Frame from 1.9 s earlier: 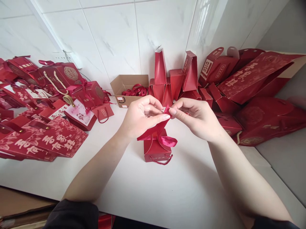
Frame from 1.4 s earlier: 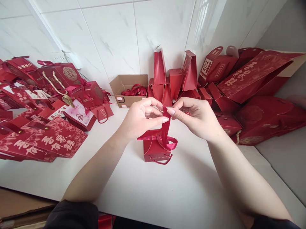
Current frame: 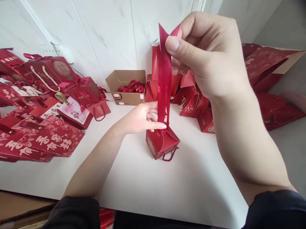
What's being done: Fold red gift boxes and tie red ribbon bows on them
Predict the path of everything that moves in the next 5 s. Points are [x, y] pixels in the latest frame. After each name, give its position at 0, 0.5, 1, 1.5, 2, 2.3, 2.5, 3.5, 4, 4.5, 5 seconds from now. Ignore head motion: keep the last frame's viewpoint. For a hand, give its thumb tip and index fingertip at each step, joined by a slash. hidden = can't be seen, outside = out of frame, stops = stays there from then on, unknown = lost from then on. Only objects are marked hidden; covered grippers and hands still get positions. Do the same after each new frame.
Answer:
small red gift box with cord handle: [162, 141] [161, 142] [161, 141] [162, 141] [156, 126] [154, 126] [153, 126] [157, 131] [158, 130] [161, 127] [161, 129]
red satin ribbon: [164, 86] [185, 88] [179, 90] [166, 103] [161, 116] [160, 114] [155, 115] [158, 117] [158, 116] [161, 112] [161, 112]
left hand: [168, 126]/[169, 115] [166, 140]/[170, 132] [165, 136]/[165, 132] [166, 137]/[164, 138] [161, 121]/[160, 122] [158, 119]/[158, 119] [156, 120]/[155, 122] [160, 127]/[160, 128] [160, 127]/[161, 128] [163, 126]/[162, 126] [163, 124]/[165, 124]
right hand: [168, 36]/[176, 54] [203, 47]/[210, 65] [198, 43]/[192, 64] [174, 77]/[173, 78] [172, 118]/[166, 120] [169, 121]/[162, 119] [163, 116]/[158, 111] [157, 112]/[161, 120] [158, 111]/[163, 115] [161, 105]/[165, 109] [159, 104]/[164, 110]

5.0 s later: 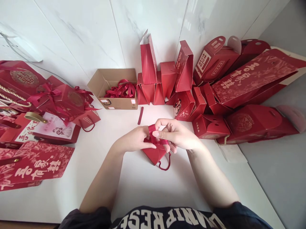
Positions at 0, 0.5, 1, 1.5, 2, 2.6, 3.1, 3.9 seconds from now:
left hand: [158, 147]/[159, 145] [159, 144]/[161, 142] [157, 143]/[158, 146] [157, 140]/[160, 144] [160, 144]/[160, 147] [161, 135]/[162, 145] [157, 134]/[157, 144] [157, 135]/[158, 145]
right hand: [153, 134]/[158, 136] [154, 130]/[159, 134] [151, 129]/[153, 129] [155, 129]/[154, 128] [155, 128]/[153, 123] [166, 136]/[157, 136] [166, 140]/[167, 139] [160, 137]/[164, 140]

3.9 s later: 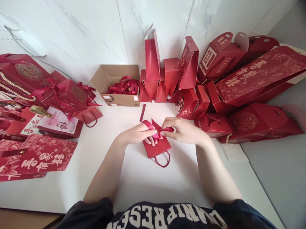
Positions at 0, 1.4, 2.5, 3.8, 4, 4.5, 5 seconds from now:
small red gift box with cord handle: [157, 144] [158, 145] [149, 143] stops
red satin ribbon: [156, 133] [160, 146] [148, 135] [146, 142] stops
left hand: [159, 131]/[160, 141] [156, 143]/[157, 144] [147, 137]/[145, 139] [145, 134]/[138, 140] [142, 137]/[137, 141] [140, 142]/[139, 139] [134, 133]/[128, 120]
right hand: [162, 133]/[166, 136] [169, 142]/[165, 143] [158, 137]/[154, 137] [157, 139]/[155, 140] [158, 140]/[157, 140] [163, 138]/[160, 140] [160, 138]/[157, 139]

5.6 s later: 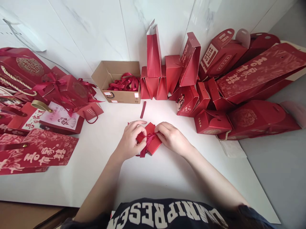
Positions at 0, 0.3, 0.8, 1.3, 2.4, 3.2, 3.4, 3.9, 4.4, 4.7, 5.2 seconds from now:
small red gift box with cord handle: [150, 139] [150, 138] [151, 138] [152, 138] [152, 137] [154, 140] [154, 139] [156, 139] stops
red satin ribbon: [149, 139] [148, 139] [149, 139] [150, 137] [154, 134] [153, 138] [153, 137] [154, 137] stops
left hand: [143, 138]/[146, 137] [144, 139]/[144, 140] [142, 139]/[145, 140] [141, 139]/[144, 141] [140, 141]/[141, 141] [146, 143]/[136, 149] [146, 142]/[139, 139] [148, 138]/[143, 143] [148, 141]/[141, 146] [148, 141]/[141, 146] [144, 142]/[138, 145]
right hand: [160, 132]/[157, 135] [160, 131]/[156, 134] [160, 130]/[158, 129] [166, 126]/[162, 126] [184, 122]/[175, 120] [162, 138]/[171, 141] [163, 140]/[168, 143] [161, 137]/[163, 142] [162, 137]/[164, 141] [164, 136]/[167, 139] [166, 137]/[172, 138]

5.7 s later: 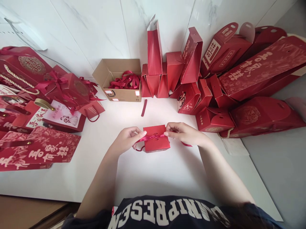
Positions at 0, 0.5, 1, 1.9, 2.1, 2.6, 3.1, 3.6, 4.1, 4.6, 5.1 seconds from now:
left hand: [146, 133]/[142, 140] [148, 139]/[141, 146] [145, 147]/[145, 152] [148, 135]/[146, 141] [149, 135]/[145, 139] [138, 127]/[137, 133] [149, 138]/[142, 145] [149, 144]/[142, 148] [145, 138]/[138, 146] [143, 138]/[138, 145] [142, 136]/[138, 145]
right hand: [165, 133]/[170, 136] [165, 133]/[172, 138] [165, 132]/[174, 136] [165, 131]/[173, 136] [167, 130]/[172, 137] [166, 130]/[173, 137] [161, 132]/[165, 135] [161, 130]/[167, 131] [162, 131]/[167, 133] [165, 131]/[171, 132] [167, 131]/[176, 133]

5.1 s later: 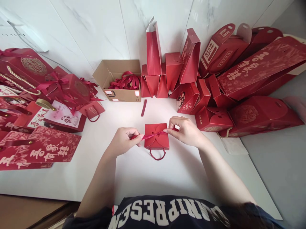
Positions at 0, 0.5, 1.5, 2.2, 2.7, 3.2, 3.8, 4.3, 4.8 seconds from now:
small red gift box with cord handle: [156, 137] [156, 139] [153, 141] stops
red satin ribbon: [155, 135] [155, 137] [153, 140] [153, 139] [152, 143] [153, 140] [152, 139] stops
left hand: [142, 136]/[137, 144] [148, 140]/[139, 145] [146, 141]/[143, 145] [139, 146]/[139, 150] [148, 147]/[147, 151] [153, 145]/[149, 150] [152, 140]/[152, 139] [154, 141]/[155, 142] [155, 138]/[154, 142]
right hand: [166, 130]/[175, 132] [162, 133]/[172, 139] [165, 134]/[172, 140] [163, 134]/[170, 138] [162, 135]/[168, 140] [161, 135]/[167, 139] [163, 141]/[161, 143] [157, 138]/[150, 140] [158, 140]/[154, 132]

